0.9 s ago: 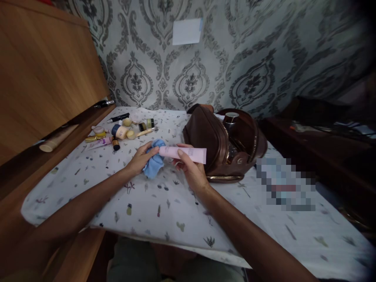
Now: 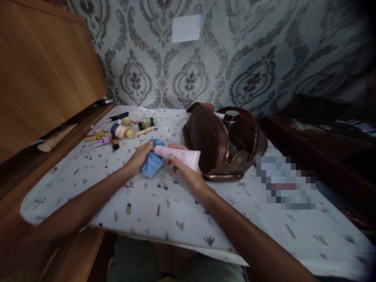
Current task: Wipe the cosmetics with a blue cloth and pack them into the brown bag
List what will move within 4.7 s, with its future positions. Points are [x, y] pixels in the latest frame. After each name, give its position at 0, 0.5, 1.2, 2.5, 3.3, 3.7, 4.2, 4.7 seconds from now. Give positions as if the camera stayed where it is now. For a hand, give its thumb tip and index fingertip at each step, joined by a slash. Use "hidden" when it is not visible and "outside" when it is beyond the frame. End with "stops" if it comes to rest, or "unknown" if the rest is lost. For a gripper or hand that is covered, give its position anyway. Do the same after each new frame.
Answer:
blue cloth: [152, 162] [152, 162] [147, 163] [147, 161] [145, 159] [146, 143] [209, 143] [239, 151]
large pale pink tube: [178, 157] [177, 156] [170, 156] [168, 150] [164, 156] [163, 149] [272, 151] [369, 160]
left hand: [154, 140]/[159, 147] [157, 142]/[159, 145] [153, 138]/[151, 151] [153, 139]/[152, 148] [143, 137]/[146, 144] [138, 123]/[143, 127] [216, 111]/[211, 121] [259, 112]/[244, 130]
right hand: [169, 154]/[169, 147] [168, 157]/[169, 147] [165, 166]/[172, 143] [173, 156]/[179, 139] [169, 156]/[172, 162] [177, 148]/[172, 157] [304, 161]/[275, 164] [362, 183]/[363, 135]

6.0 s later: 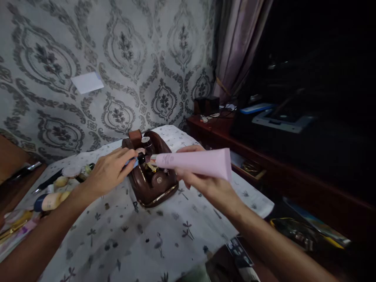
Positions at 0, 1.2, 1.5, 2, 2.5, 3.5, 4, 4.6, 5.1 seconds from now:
blue cloth: [133, 163] [113, 171] [113, 170] [115, 170] [115, 168] [110, 190] [89, 225] stops
large pale pink tube: [193, 163] [130, 140] [129, 138] hidden hidden hidden [133, 143] hidden hidden
left hand: [134, 159]/[138, 159] [114, 175]/[124, 166] [114, 174]/[124, 165] [116, 174]/[125, 165] [118, 172]/[126, 162] [111, 194]/[120, 183] [88, 211]/[96, 206] stops
right hand: [174, 169]/[178, 155] [131, 145]/[127, 145] [132, 144]/[129, 143] [135, 146]/[130, 147] [135, 144]/[131, 144] [122, 145]/[124, 148] [130, 135]/[133, 135] [136, 143]/[134, 145] [133, 141]/[134, 143]

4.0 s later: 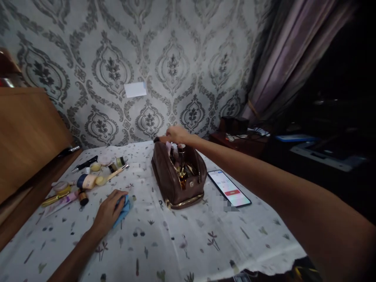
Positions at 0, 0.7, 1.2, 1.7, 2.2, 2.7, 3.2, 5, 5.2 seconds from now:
small pink tube with purple pattern: [60, 204] [60, 204] [60, 204] [60, 204] [60, 204] [60, 204] [60, 204] hidden [134, 200]
right hand: [167, 139]/[168, 139] [170, 147]/[167, 148] [168, 145]/[167, 147] [167, 147]/[167, 148] [167, 146]/[168, 143] [163, 145]/[170, 146] [166, 142]/[170, 147] [125, 217]/[124, 210] [127, 212]/[131, 201]

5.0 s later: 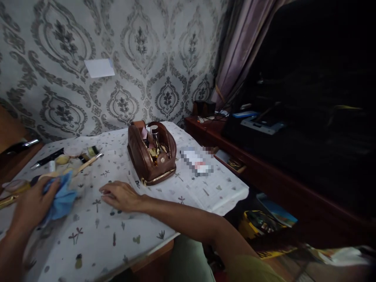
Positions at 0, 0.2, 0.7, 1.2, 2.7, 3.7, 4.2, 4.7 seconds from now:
blue cloth: hidden [101, 196] [105, 193] [98, 198] [82, 197] [91, 194] [89, 186] [110, 183]
small pink tube with purple pattern: hidden [114, 186] [116, 178] [112, 179] [105, 179] [112, 179] [107, 176] hidden
right hand: [101, 200]/[99, 194] [102, 194]/[106, 184] [107, 185]/[110, 179] [109, 177]/[114, 174] [106, 182]/[110, 173] [110, 172]/[118, 178] [106, 176]/[111, 176] [106, 174]/[117, 179]

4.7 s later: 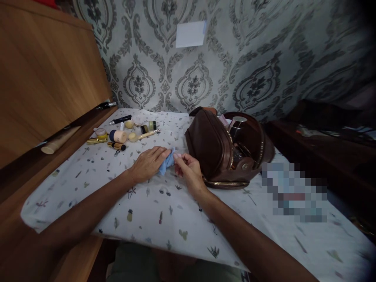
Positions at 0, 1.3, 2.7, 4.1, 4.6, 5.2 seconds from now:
blue cloth: [167, 162] [154, 166] [150, 167] [147, 167] [147, 159] [152, 167]
small pink tube with purple pattern: hidden [171, 173] [170, 165] [170, 165] [170, 165] [170, 170]
left hand: [164, 161]/[170, 153] [163, 153]/[164, 156] [163, 154]/[162, 154] [160, 156]/[163, 152] [155, 141]/[158, 144] [159, 143]/[164, 152]
right hand: [173, 153]/[177, 163] [161, 171]/[162, 168] [162, 171]/[165, 161] [165, 163]/[166, 164] [168, 157]/[165, 163] [167, 160]/[163, 168]

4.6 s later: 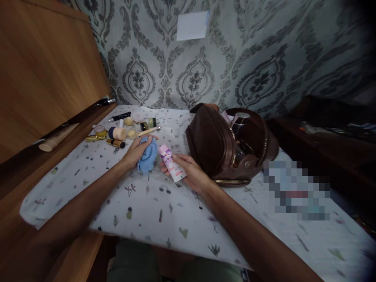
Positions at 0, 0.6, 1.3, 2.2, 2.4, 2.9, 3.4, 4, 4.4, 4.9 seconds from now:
blue cloth: [147, 157] [152, 165] [156, 166] [230, 199] [237, 194] [236, 193] [225, 180] [226, 184] [182, 174] [121, 137]
small pink tube with purple pattern: [171, 163] [171, 168] [162, 178] [291, 136] [292, 140] [255, 158] stops
peach bottle with navy cap: [117, 134] [117, 134] [117, 134] [117, 134] [117, 134] [117, 134] [117, 134] [117, 134] [117, 134] [124, 138]
left hand: [155, 138]/[158, 141] [159, 141]/[164, 149] [166, 149]/[160, 161] [219, 198]/[239, 182] [218, 193]/[243, 178] [221, 189]/[246, 175] [211, 176]/[243, 166] [215, 180]/[242, 172] [174, 172]/[186, 166] [123, 132]/[124, 125]
right hand: [168, 154]/[165, 161] [168, 158]/[163, 166] [159, 173]/[163, 150] [295, 136]/[325, 110] [286, 142]/[303, 119] [265, 157]/[254, 151] [299, 178]/[294, 160] [244, 198]/[233, 199] [210, 198]/[201, 202] [162, 171]/[156, 170]

